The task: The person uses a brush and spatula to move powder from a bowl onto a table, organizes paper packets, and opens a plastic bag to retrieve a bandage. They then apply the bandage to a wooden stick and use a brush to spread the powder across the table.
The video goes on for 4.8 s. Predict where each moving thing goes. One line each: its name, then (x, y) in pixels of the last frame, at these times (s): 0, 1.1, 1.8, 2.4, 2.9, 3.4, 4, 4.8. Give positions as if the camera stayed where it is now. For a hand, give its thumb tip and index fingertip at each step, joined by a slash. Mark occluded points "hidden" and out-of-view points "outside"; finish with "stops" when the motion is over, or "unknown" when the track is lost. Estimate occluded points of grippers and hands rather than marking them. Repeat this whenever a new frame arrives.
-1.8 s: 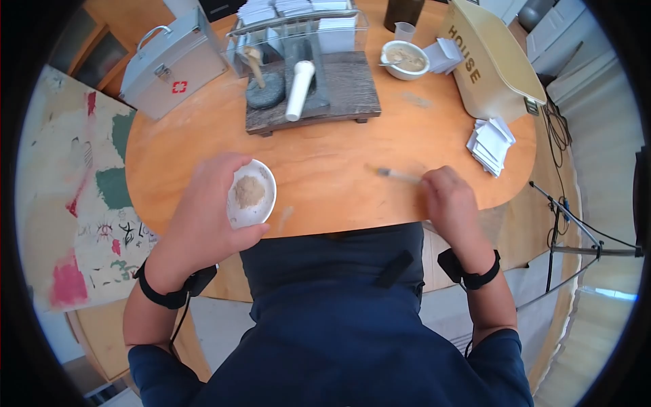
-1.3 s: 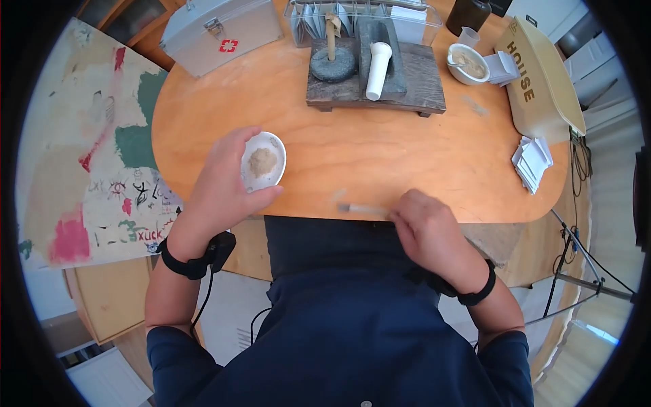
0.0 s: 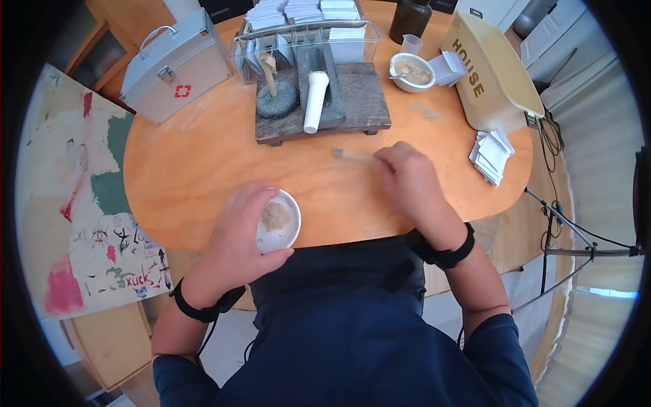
small white dish of powder: (273, 221) (301, 208) (263, 197) (249, 190) (238, 172) (224, 158) (232, 153) (229, 155)
small wooden-handled brush: (361, 159) (399, 167) (457, 117) (438, 122) (454, 124) (448, 121) (467, 130) (441, 151)
left hand: (283, 248)/(275, 192) (310, 235)/(310, 181) (276, 222)/(264, 170) (259, 212)/(243, 162) (251, 193)/(233, 147) (234, 173)/(216, 135) (241, 171)/(226, 131) (160, 159)/(167, 158)
right hand: (382, 169)/(377, 163) (425, 179)/(425, 174) (472, 134)/(472, 136) (460, 135)/(458, 135) (470, 144)/(468, 139) (466, 138)/(464, 136) (477, 146)/(476, 147) (459, 167)/(456, 163)

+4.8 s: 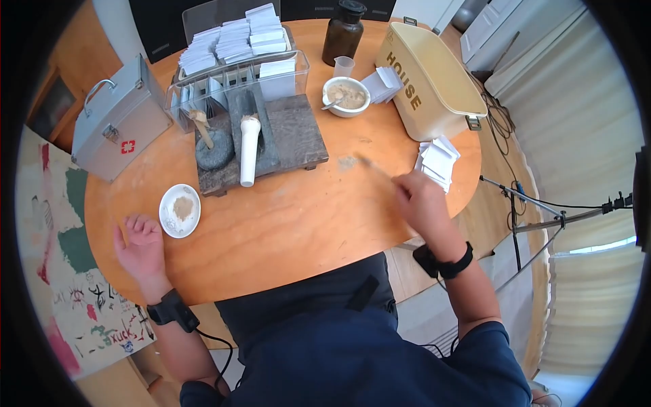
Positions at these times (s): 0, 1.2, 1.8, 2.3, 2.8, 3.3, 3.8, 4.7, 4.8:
small wooden-handled brush: (381, 174) (357, 175) (356, 187) (398, 180) (372, 211) (378, 223) (340, 201) (327, 190) (322, 200)
left hand: (117, 223)/(124, 222) (112, 236)/(116, 229) stops
right hand: (402, 187)/(399, 183) (383, 183)/(378, 178) (384, 200)/(381, 194) (410, 200)/(410, 196) (392, 234)/(393, 228) (395, 247)/(396, 241) (364, 221)/(364, 217) (346, 212)/(348, 210) (345, 214)/(346, 212)

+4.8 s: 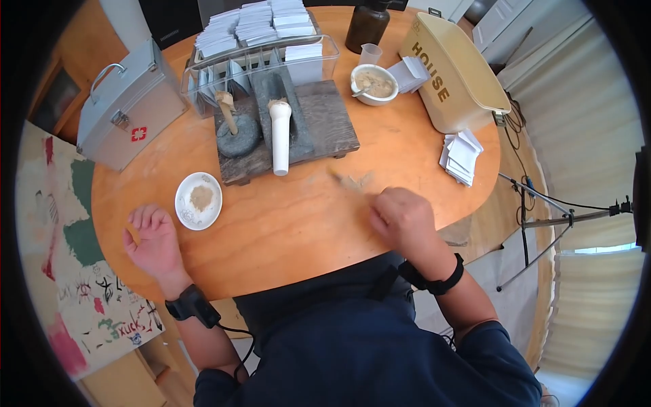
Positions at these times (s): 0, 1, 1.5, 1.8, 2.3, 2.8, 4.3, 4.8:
small wooden-handled brush: (356, 190) (374, 198) (372, 195) (355, 194) (356, 198) (364, 211) (345, 195) (366, 190)
right hand: (378, 206)/(381, 204) (395, 222)/(398, 215) (381, 225)/(382, 219) (366, 223)/(368, 220) (368, 222)/(367, 216) (387, 232)/(388, 226) (370, 214)/(373, 212) (378, 216)/(376, 210)

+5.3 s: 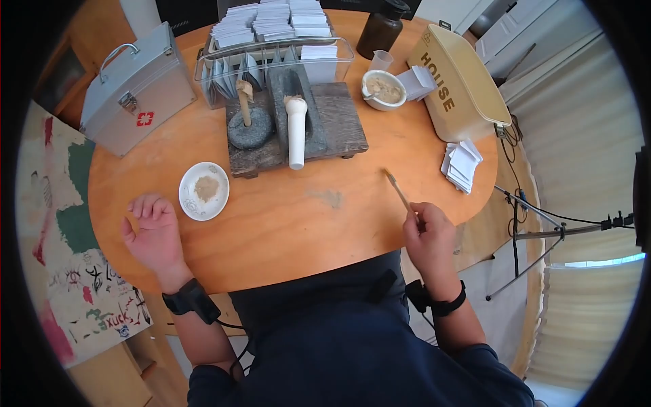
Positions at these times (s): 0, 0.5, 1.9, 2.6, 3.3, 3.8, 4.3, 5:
small wooden-handled brush: (401, 194) (349, 189) (286, 220) stops
dark wooden stand with stone grinder and pestle: (296, 127) (296, 127) (295, 125) (292, 130) (317, 153) (412, 185) (430, 174) (428, 169)
left hand: (124, 221)/(128, 211) (123, 221)/(128, 210) (241, 123)/(244, 125) (241, 131)/(244, 127) (253, 148)/(255, 140) (382, 167)/(380, 160) (406, 157)/(401, 150) (411, 156)/(399, 149)
right hand: (405, 220)/(406, 216) (370, 210)/(369, 206) (357, 125)/(358, 130) (352, 134)/(353, 141) (387, 168)/(387, 176) (462, 214)/(458, 213) (472, 202)/(468, 203) (470, 194)/(463, 195)

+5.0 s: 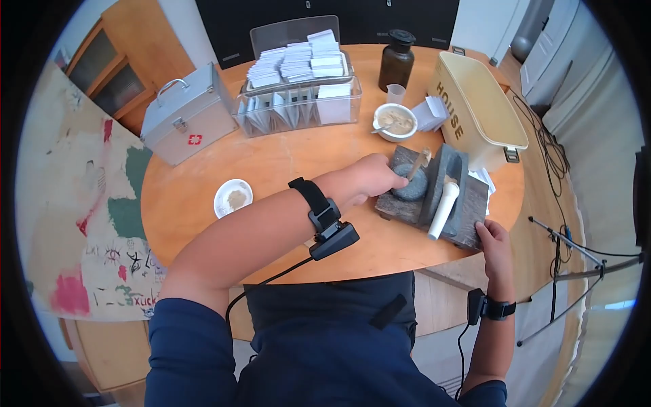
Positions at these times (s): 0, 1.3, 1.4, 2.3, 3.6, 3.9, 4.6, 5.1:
small wooden-handled brush: (298, 234) (298, 234) (298, 234) (300, 231) (364, 133) (358, 137) (339, 137) (348, 135)
left hand: (407, 182)/(400, 177) (179, 158)/(186, 152) (178, 160)/(185, 152) (177, 164)/(186, 156) (183, 164)/(190, 158) (183, 164)/(189, 158) (183, 164)/(190, 159) (228, 123)/(228, 125)
right hand: (479, 223)/(474, 225) (431, 162)/(444, 145) (431, 165)/(446, 150) (308, 246)/(313, 241) (364, 140)/(366, 140) (357, 146)/(356, 141) (343, 143)/(340, 141) (364, 139)/(358, 135)

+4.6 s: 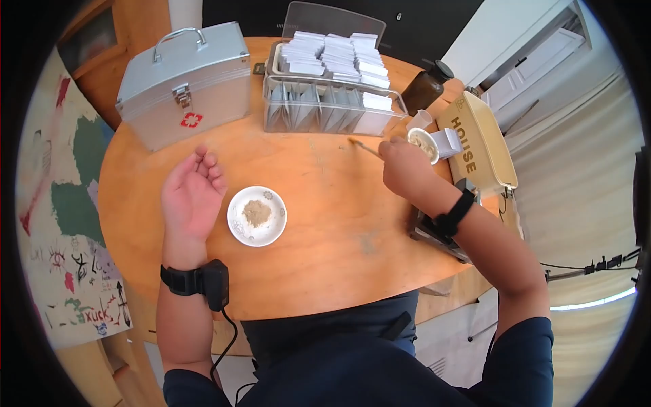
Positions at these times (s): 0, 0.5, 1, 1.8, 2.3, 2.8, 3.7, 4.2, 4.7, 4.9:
small wooden-handled brush: (374, 153) (405, 157) (423, 171) (419, 189) (402, 121) (398, 127) (368, 128) (361, 114) (358, 128) (372, 118)
clear plastic organizer with packets: (333, 109) (333, 109) (336, 110) (284, 119) (171, 181) (149, 196) (148, 187) (154, 182) stops
left hand: (190, 158)/(202, 150) (268, 111)/(259, 112) (268, 96)/(268, 111) (160, 122)/(157, 154) (91, 227)/(97, 245) (89, 248)/(94, 258) (107, 225)/(86, 184) (134, 212)/(115, 165) stops
right hand: (393, 164)/(388, 161) (431, 171)/(424, 165) (446, 185)/(443, 178) (451, 194)/(445, 192) (419, 134)/(416, 131) (407, 135)/(404, 133) (386, 135)/(383, 133) (378, 129)/(375, 127) (378, 129)/(375, 127) (388, 131)/(385, 130)

